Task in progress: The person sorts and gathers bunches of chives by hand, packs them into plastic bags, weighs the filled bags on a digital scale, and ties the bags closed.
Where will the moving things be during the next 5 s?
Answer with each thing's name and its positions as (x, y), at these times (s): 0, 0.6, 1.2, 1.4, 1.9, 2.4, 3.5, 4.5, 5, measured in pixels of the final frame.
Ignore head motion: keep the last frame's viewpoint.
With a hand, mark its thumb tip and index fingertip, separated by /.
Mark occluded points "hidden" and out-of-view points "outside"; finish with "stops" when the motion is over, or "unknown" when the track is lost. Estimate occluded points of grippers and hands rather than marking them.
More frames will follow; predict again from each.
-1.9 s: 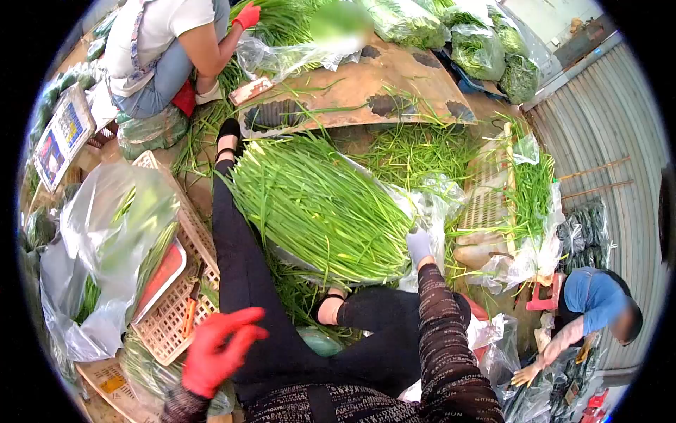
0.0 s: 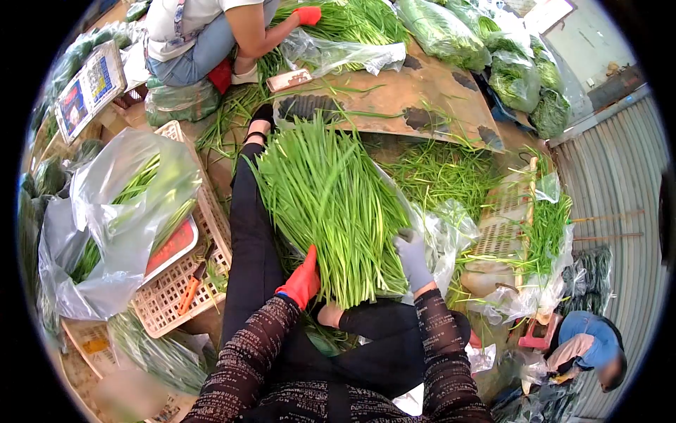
bunch of green chives: (317, 206) (313, 201) (318, 207) (314, 206) (312, 201) (314, 205) (318, 211) (306, 222) (320, 219)
left hand: (304, 255)/(325, 249) (324, 270)/(328, 266) (324, 268)/(331, 266) (326, 274)/(328, 264) (333, 279)/(325, 265) (317, 271)/(320, 266) (322, 273)/(330, 274) (310, 288)/(323, 273) (305, 271)/(330, 278)
right hand: (392, 239)/(397, 229) (319, 294)/(327, 276) (367, 262)/(384, 250) (350, 227)/(354, 214) (362, 178)/(363, 175) (397, 261)/(402, 258) (343, 285)/(342, 283) (373, 253)/(374, 254) (349, 275)/(342, 278)

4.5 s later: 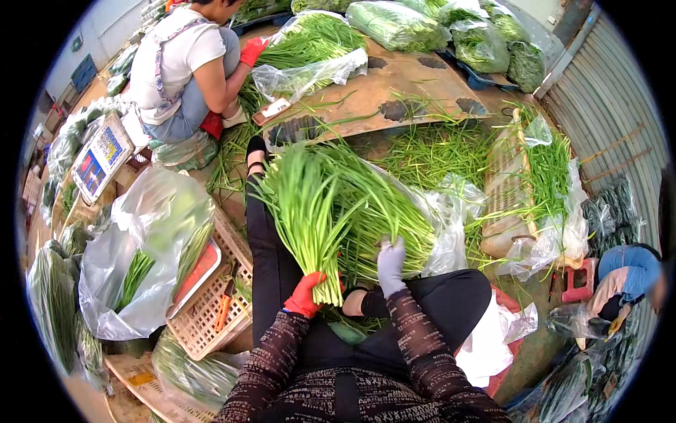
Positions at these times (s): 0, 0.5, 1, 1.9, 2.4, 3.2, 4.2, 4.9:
clear plastic bag of chives: (146, 252) (146, 252) (146, 252) (146, 252) (146, 252) (146, 252) (130, 276) (132, 267)
bunch of green chives: (306, 220) (321, 218) (320, 217) (318, 223) (368, 214) (253, 189) (106, 285) (112, 272)
left hand: (322, 276)/(334, 263) (320, 266)/(344, 268) (320, 266)/(345, 266) (338, 282)/(334, 273) (361, 298)/(351, 259) (206, 399)/(120, 278) (83, 313)/(73, 295) (86, 325)/(68, 287)
right hand: (379, 237)/(382, 239) (360, 262)/(357, 268) (343, 245)/(362, 226) (341, 250)/(328, 254) (379, 263)/(362, 252) (258, 323)/(236, 250) (154, 241)/(130, 219) (113, 184)/(121, 189)

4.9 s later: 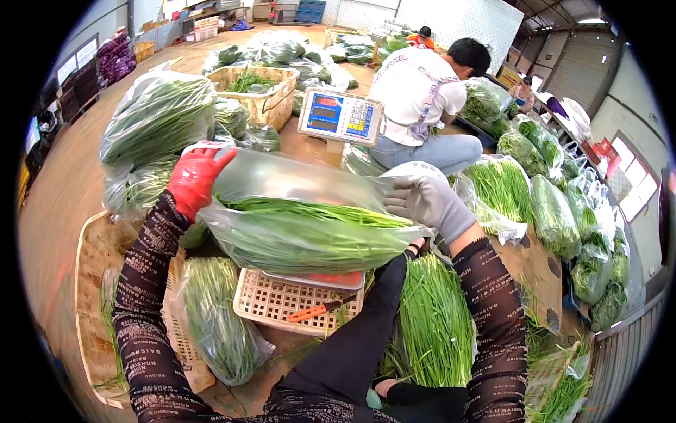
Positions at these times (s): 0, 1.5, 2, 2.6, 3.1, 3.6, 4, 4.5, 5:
clear plastic bag of chives: (308, 222) (323, 225) stops
bunch of green chives: hidden hidden hidden hidden (451, 335) (437, 336) (433, 334) (426, 330) (422, 330)
left hand: (207, 193)/(234, 153) (404, 388)/(405, 382) (407, 387)/(407, 380) (408, 387)/(407, 381) (436, 366)/(436, 371) (424, 354)/(433, 365) (416, 359)/(425, 372) (422, 370)/(422, 374) (415, 368)/(418, 375)
right hand: (398, 181)/(387, 184) (464, 366)/(469, 362) (459, 366)/(465, 361) (458, 372)/(463, 362) (433, 379)/(446, 375) (465, 371)/(467, 369) (448, 372)/(458, 371) (409, 396)/(412, 398) (498, 402)/(504, 398)

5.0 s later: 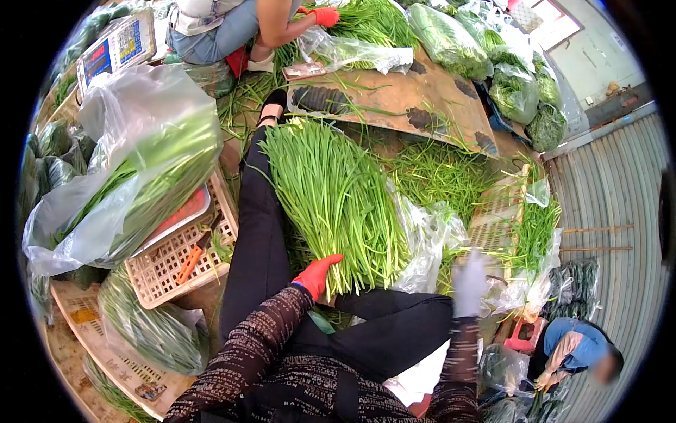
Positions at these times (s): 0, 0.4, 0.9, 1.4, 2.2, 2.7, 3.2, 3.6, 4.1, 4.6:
bunch of green chives: (322, 209) (320, 209) (320, 206) (320, 205) (331, 220) (325, 208) (325, 204) (314, 204) (329, 189) (319, 204)
left hand: (337, 257)/(347, 262) (335, 252)/(349, 258) (331, 248)/(350, 251) (334, 250)/(352, 252) (354, 271)/(369, 274) (346, 258)/(355, 252) (342, 256)/(358, 257) (324, 255)/(338, 241) (326, 260)/(345, 243) (335, 264)/(343, 262)
right hand: (456, 266)/(463, 260) (356, 269)/(359, 263) (356, 289)/(355, 285) (444, 266)/(440, 261) (386, 277)/(376, 279) (384, 315)/(381, 311) (343, 286)/(356, 272) (368, 263)/(383, 258) (401, 264)/(406, 261) (324, 282)/(337, 277)

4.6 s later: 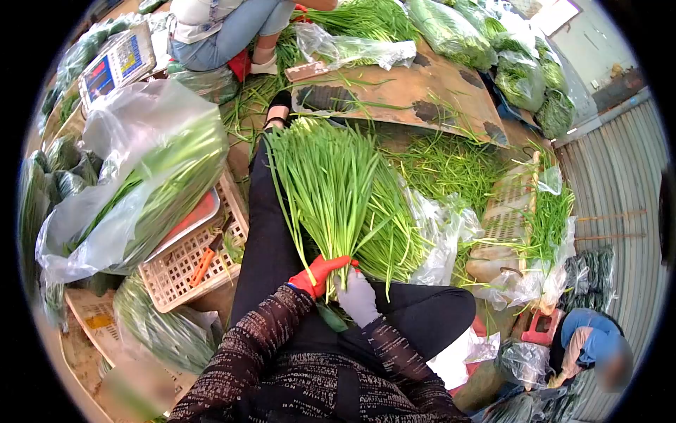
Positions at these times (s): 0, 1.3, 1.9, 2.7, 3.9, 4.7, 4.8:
clear plastic bag of chives: (137, 185) (137, 185) (137, 185) (183, 184) (100, 213) stops
bunch of green chives: (327, 201) (324, 202) (166, 106) (163, 160) (157, 205) (143, 216) (150, 215)
left hand: (345, 260)/(354, 258) (348, 259)/(356, 268) (229, 351)/(243, 318) (126, 236)/(119, 203) (114, 250)/(113, 230) (106, 248)/(102, 229) (108, 252)/(103, 232)
right hand: (336, 279)/(349, 273) (345, 281)/(344, 261) (235, 301)/(219, 282) (287, 89)/(287, 87) (108, 219)/(109, 216) (123, 184)/(113, 187) (112, 213)/(104, 216)

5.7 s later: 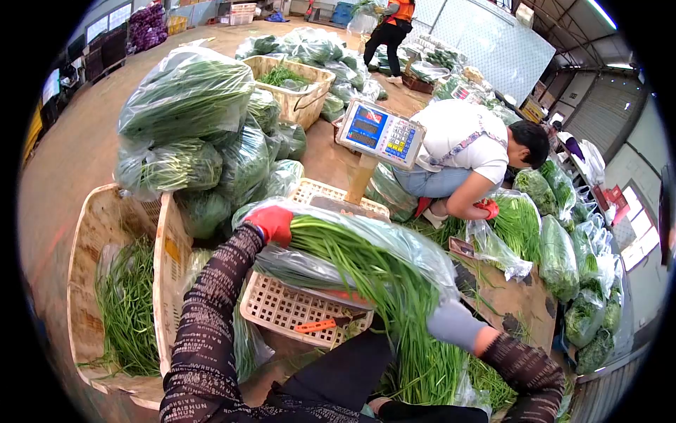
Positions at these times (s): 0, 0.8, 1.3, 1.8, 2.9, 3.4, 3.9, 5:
clear plastic bag of chives: (343, 249) (361, 223) (358, 240) (365, 241) stops
bunch of green chives: (364, 264) (362, 242) (374, 260) hidden hidden hidden hidden hidden
left hand: (283, 240)/(286, 229) (259, 143)/(270, 128) (257, 190)/(277, 156) (393, 384)/(405, 374) (418, 390)/(418, 395) (416, 385)/(417, 383) (417, 393)/(416, 398) (408, 378)/(411, 390)
right hand: (440, 327)/(441, 326) (512, 207)/(513, 208) (503, 224)/(501, 208) (470, 371)/(473, 365) (427, 401)/(429, 397) (452, 403)/(453, 404) (414, 401)/(413, 396) (388, 384)/(389, 384)

